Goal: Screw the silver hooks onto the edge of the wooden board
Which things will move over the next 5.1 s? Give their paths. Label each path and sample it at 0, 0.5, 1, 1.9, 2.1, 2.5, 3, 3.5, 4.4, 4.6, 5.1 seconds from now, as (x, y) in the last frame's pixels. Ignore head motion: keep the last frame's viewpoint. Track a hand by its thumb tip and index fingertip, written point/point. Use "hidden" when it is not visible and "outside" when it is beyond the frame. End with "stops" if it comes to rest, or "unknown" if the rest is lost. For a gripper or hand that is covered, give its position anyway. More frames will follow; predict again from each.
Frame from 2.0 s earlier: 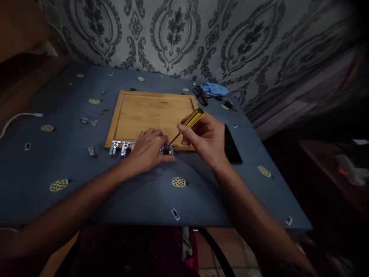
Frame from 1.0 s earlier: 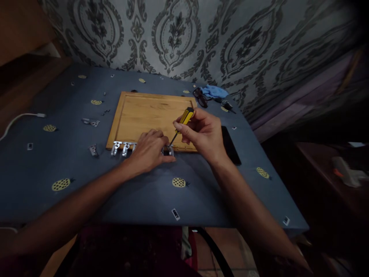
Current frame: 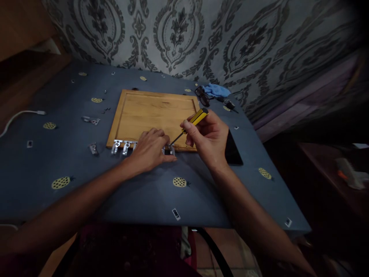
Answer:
right hand: (179, 122)/(191, 126) (183, 123)/(181, 125) (179, 128)/(179, 123) (181, 124)/(185, 127) (176, 126)/(185, 128) (178, 127)/(185, 127) (173, 130)/(181, 130) (178, 123)/(191, 129) (180, 127)/(181, 128) (176, 127)/(190, 132) (178, 126)/(191, 133)

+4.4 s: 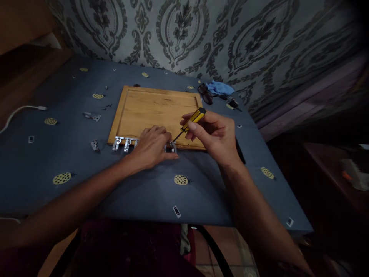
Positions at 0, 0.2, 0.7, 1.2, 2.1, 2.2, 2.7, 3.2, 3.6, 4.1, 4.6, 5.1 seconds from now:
right hand: (183, 123)/(184, 125) (179, 124)/(193, 129) (181, 123)/(194, 130) (181, 124)/(184, 121) (183, 123)/(194, 128) (181, 125)/(191, 128) (183, 123)/(183, 124) (189, 117)/(196, 126) (181, 124)/(190, 127) (180, 124)/(191, 125) (185, 121)/(199, 123) (179, 125)/(192, 125)

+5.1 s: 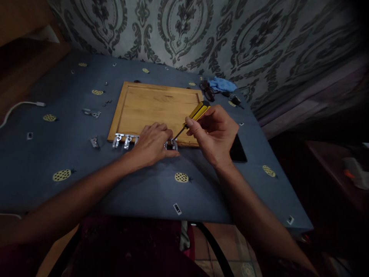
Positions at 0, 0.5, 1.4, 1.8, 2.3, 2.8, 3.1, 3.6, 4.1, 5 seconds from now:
right hand: (181, 121)/(194, 122) (177, 123)/(182, 122) (174, 127)/(188, 130) (184, 118)/(193, 123) (183, 119)/(191, 124) (181, 118)/(184, 114) (186, 116)/(187, 126) (183, 118)/(194, 126) (183, 119)/(185, 121) (185, 114)/(199, 121)

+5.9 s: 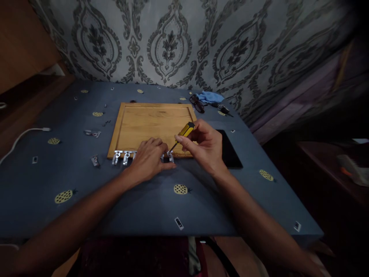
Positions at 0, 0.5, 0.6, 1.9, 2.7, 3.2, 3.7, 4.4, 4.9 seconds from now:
yellow and black screwdriver: (183, 135) (186, 133) (186, 133) (191, 130) (183, 134) (181, 134) (185, 131) (182, 133) (194, 130)
right hand: (170, 138)/(187, 138) (173, 133)/(192, 137) (172, 134)/(191, 137) (176, 131)/(192, 135) (169, 137)/(179, 137) (168, 138)/(183, 139) (171, 134)/(188, 138) (169, 137)/(177, 140) (179, 130)/(189, 136)

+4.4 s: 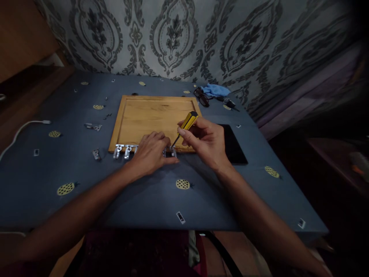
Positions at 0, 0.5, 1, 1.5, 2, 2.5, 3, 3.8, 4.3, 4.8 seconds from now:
yellow and black screwdriver: (186, 125) (200, 123) (189, 128) (187, 127) (188, 128) (192, 127) (192, 126) (188, 128) stops
right hand: (173, 130)/(181, 133) (184, 122)/(194, 129) (173, 129)/(189, 137) (172, 131)/(176, 127) (171, 131)/(182, 134) (176, 127)/(188, 133) (176, 126)/(191, 135) (171, 130)/(184, 136) (171, 130)/(183, 136) (173, 130)/(180, 133)

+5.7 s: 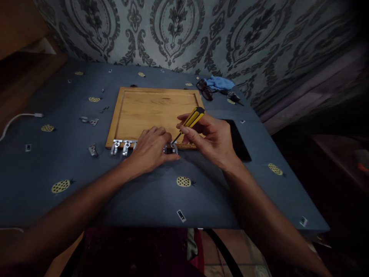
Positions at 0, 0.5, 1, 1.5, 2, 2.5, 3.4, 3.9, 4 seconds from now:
left hand: (179, 157)/(169, 144) (179, 157)/(169, 144) (179, 156)/(169, 145) (178, 157)/(169, 145) (179, 157)/(169, 145) (179, 156)/(169, 144) (179, 157)/(170, 143) (139, 116)/(145, 117) (93, 103)/(106, 104)
right hand: (176, 129)/(175, 123) (182, 122)/(180, 117) (180, 121)/(184, 121) (176, 125)/(182, 124) (175, 125)/(182, 126) (175, 125)/(182, 125) (172, 128)/(180, 129) (176, 125)/(180, 128) (178, 124)/(179, 128)

